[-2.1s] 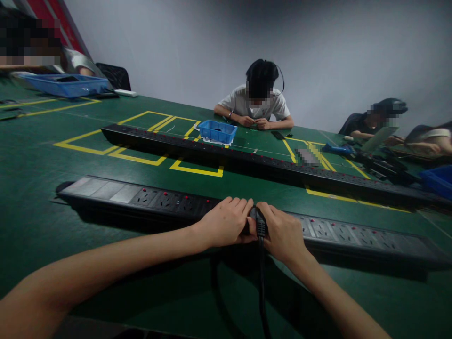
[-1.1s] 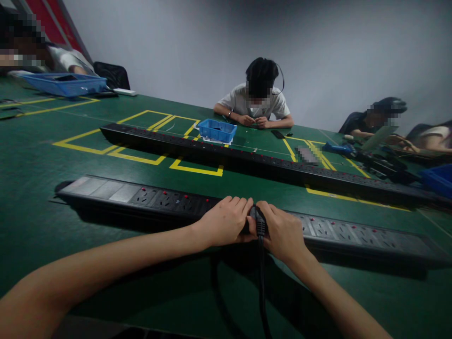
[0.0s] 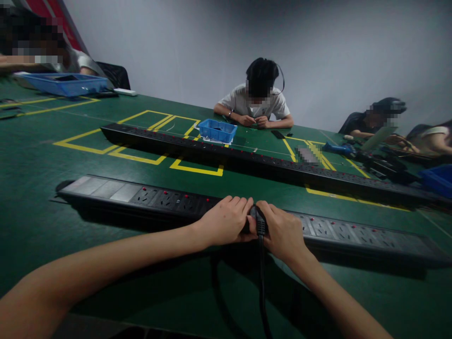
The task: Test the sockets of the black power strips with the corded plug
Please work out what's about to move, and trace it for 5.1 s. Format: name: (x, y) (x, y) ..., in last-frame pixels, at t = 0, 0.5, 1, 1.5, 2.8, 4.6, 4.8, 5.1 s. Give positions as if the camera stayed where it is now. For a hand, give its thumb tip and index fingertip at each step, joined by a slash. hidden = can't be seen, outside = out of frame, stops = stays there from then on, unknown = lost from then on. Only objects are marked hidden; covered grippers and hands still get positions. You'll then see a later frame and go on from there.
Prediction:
black corded plug: (258, 220) (259, 221) (259, 221) (258, 221) (322, 254) hidden hidden (302, 250)
left hand: (257, 233)/(253, 204) (256, 233)/(253, 204) (257, 234)/(254, 202) (255, 231)/(256, 196) (320, 267)/(300, 238) (304, 269)/(309, 229) (303, 269)/(305, 225) (284, 266)/(284, 224)
right hand: (256, 220)/(258, 210) (257, 220)/(257, 210) (257, 219)/(258, 210) (256, 219)/(257, 210) (313, 250)/(311, 238) unknown

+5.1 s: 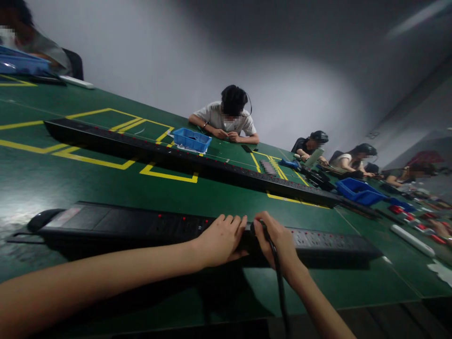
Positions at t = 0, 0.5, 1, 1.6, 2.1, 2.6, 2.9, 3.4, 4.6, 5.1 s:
black corded plug: (260, 233) (257, 227) (252, 223) (253, 235) stops
right hand: (265, 219)/(260, 219) (258, 214)/(259, 221) (249, 207)/(250, 213) (254, 227)/(251, 223) (253, 233)/(251, 224) stops

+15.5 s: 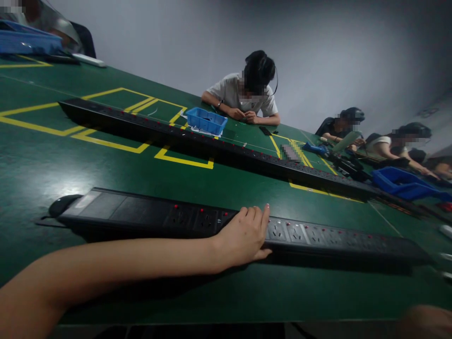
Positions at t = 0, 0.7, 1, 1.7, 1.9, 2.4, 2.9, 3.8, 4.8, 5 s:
black corded plug: hidden (264, 225) (259, 224) (256, 226) (256, 235) (255, 235) (258, 234) stops
left hand: (274, 249)/(269, 207) (257, 248)/(250, 206) (257, 247)/(248, 206) (256, 247)/(247, 209) (253, 242)/(248, 204) (252, 243)/(253, 204) (253, 242)/(253, 204) stops

